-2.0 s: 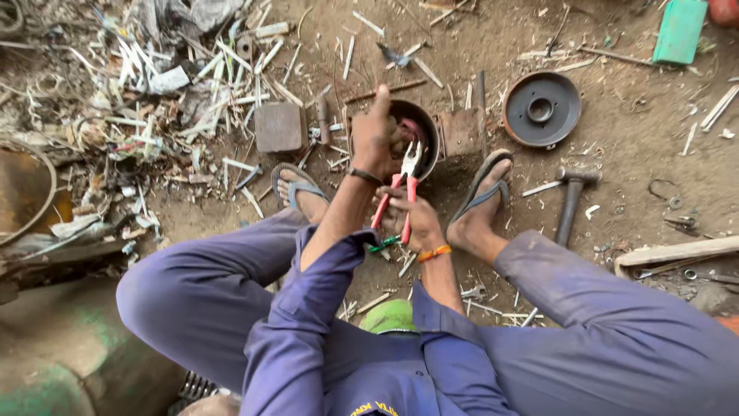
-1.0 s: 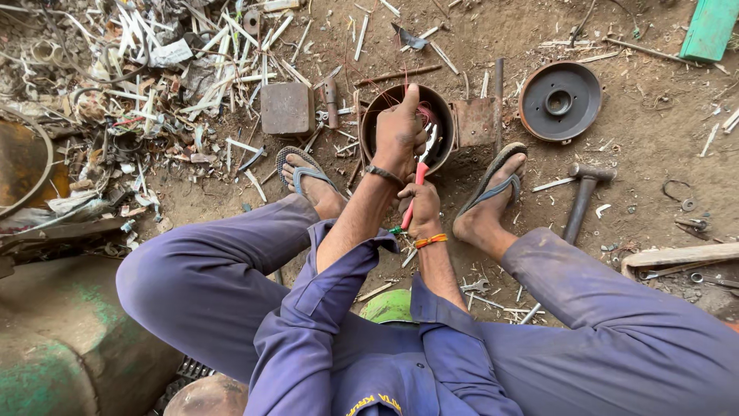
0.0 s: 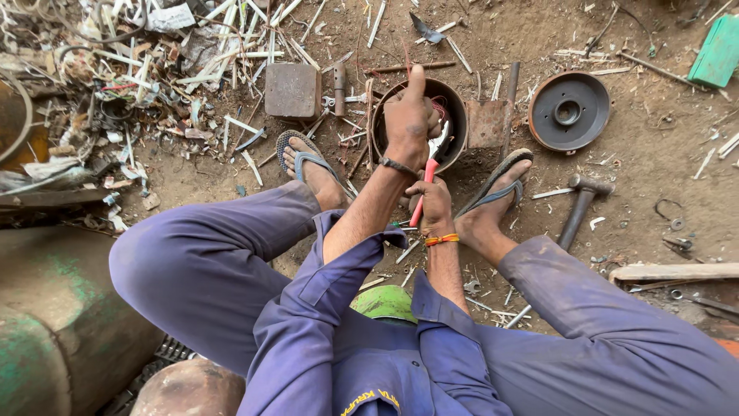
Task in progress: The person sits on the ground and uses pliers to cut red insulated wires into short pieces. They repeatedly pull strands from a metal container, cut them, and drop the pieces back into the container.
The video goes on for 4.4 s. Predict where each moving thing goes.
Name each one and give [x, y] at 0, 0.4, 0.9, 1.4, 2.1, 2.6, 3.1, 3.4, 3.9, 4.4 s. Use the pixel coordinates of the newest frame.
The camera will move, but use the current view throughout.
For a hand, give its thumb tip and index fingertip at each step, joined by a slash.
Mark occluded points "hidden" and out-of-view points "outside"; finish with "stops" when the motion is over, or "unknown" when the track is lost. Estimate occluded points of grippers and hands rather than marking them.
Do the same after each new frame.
left hand: [418, 67]/[414, 105] [427, 68]/[427, 101] [418, 68]/[419, 100] [407, 64]/[411, 92] [418, 60]/[420, 92] [420, 63]/[422, 95] [406, 59]/[407, 91] [404, 59]/[406, 92] [404, 61]/[405, 94] [407, 69]/[408, 104]

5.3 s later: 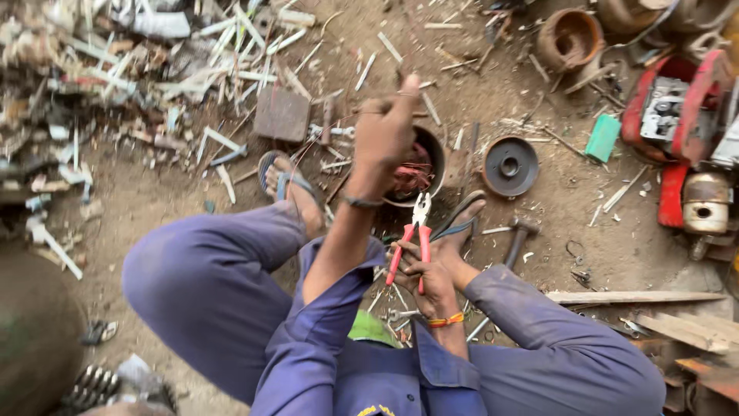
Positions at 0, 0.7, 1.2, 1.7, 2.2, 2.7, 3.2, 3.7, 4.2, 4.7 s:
red-handled pliers: [416, 231] [405, 279] [405, 271] [405, 264] [394, 297] [407, 291] [392, 284] [418, 273] [419, 240] [444, 219]
round metal motor housing with red wire coils: [409, 165] [409, 165] [409, 165] [409, 165] [402, 170] [397, 165] [396, 169] [399, 182] stops
thin red wire strands: [400, 81] outside hidden hidden hidden hidden hidden hidden hidden hidden
left hand: [408, 88]/[403, 123] outside/[490, 8] outside outside [416, 181]/[436, 159] [392, 239]/[404, 193] [401, 164]/[403, 155] [412, 183]/[414, 176] [409, 191]/[408, 189] [402, 196]/[404, 193]
right hand: [411, 272]/[403, 249] [390, 316]/[380, 292] unknown

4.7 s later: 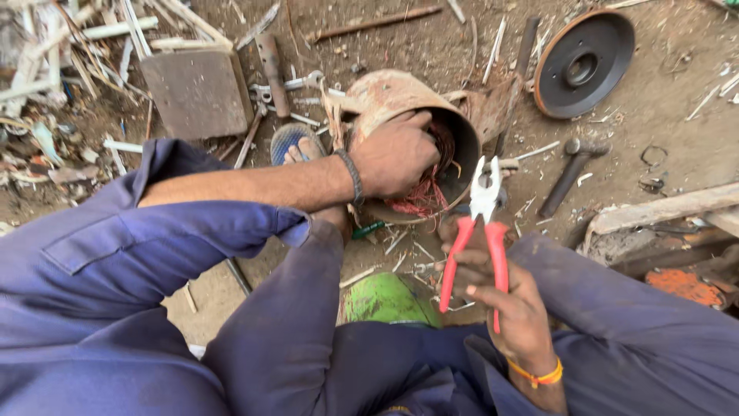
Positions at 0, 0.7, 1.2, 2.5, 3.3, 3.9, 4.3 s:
red-handled pliers: [480, 224] [463, 226] [442, 221] [449, 205] [455, 212] [476, 204] [488, 173]
round metal motor housing with red wire coils: [411, 148] [416, 146] [417, 144] [419, 147] [413, 144] [424, 140] [426, 131]
left hand: [414, 176]/[416, 168] [429, 143]/[433, 142] [429, 149]/[438, 146] [434, 153]/[440, 149] [432, 154]/[448, 131] [447, 82]/[434, 76] [440, 68]/[429, 70]
right hand: [475, 293]/[457, 253] [475, 293]/[445, 252] [435, 266]/[427, 235] [441, 247]/[435, 221] [460, 243]/[443, 247] [478, 237]/[472, 250] [482, 213]/[484, 216]

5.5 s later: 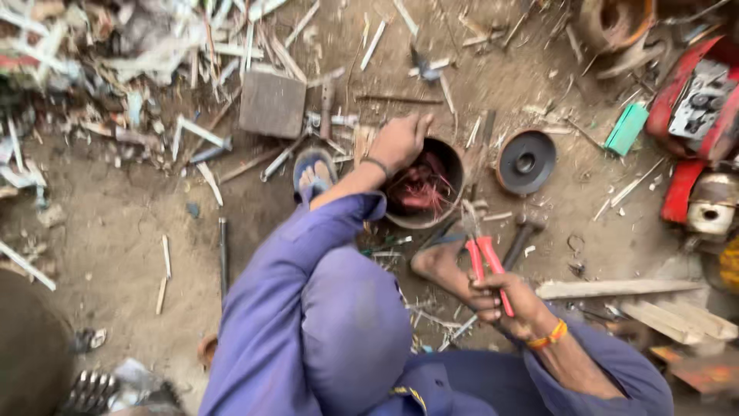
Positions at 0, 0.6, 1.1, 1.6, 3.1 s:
red-handled pliers: [479, 244] [466, 265] [463, 275] [517, 262] [506, 208]
round metal motor housing with red wire coils: [420, 178] [418, 181] [416, 180] [408, 173] [394, 171]
left hand: [428, 117]/[420, 125] [427, 123]/[419, 123] [426, 203]/[448, 178] [429, 206]/[410, 194] [412, 207]/[371, 180]
right hand: [476, 280]/[476, 279] [472, 293]/[455, 279] [465, 298]/[442, 276] [502, 266]/[495, 254] [470, 181]/[460, 205]

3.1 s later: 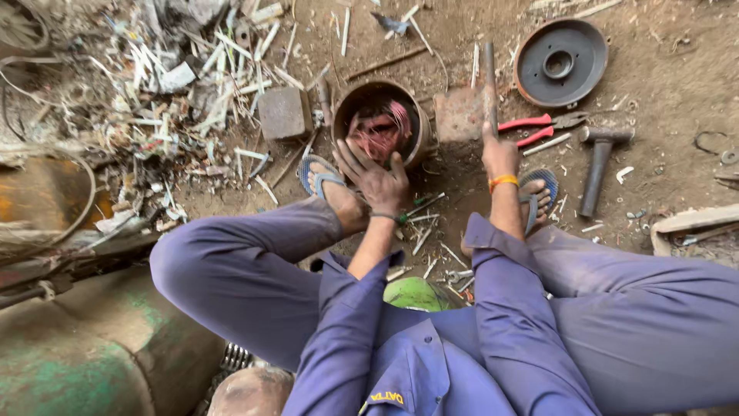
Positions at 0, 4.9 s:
round metal motor housing with red wire coils: [381, 127] [400, 39]
left hand: [397, 152]/[346, 138] [403, 31]/[404, 41]
right hand: [481, 112]/[491, 144] outside

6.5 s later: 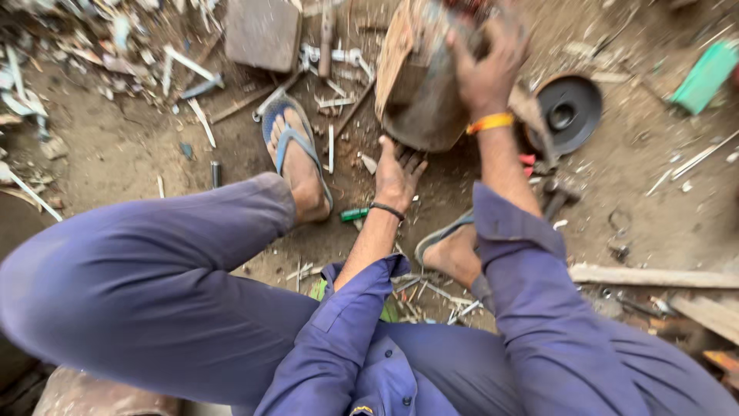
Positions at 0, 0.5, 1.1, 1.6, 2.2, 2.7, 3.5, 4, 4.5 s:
red-handled pliers: [528, 165] [528, 165] [528, 165] [528, 165] [528, 165] [528, 165] [521, 167] [525, 168] [539, 176]
round metal motor housing with red wire coils: [433, 69] [442, 96] [443, 119] [447, 126] [446, 131] [439, 140] [423, 155] [431, 155] [438, 152]
left hand: [384, 135]/[407, 134] [384, 141]/[398, 125] [379, 158]/[395, 145] [388, 173]/[403, 161] [473, 190]/[483, 191] [439, 71]/[431, 77] [385, 113]/[381, 113] [393, 115]/[389, 116] [465, 155]/[460, 117]

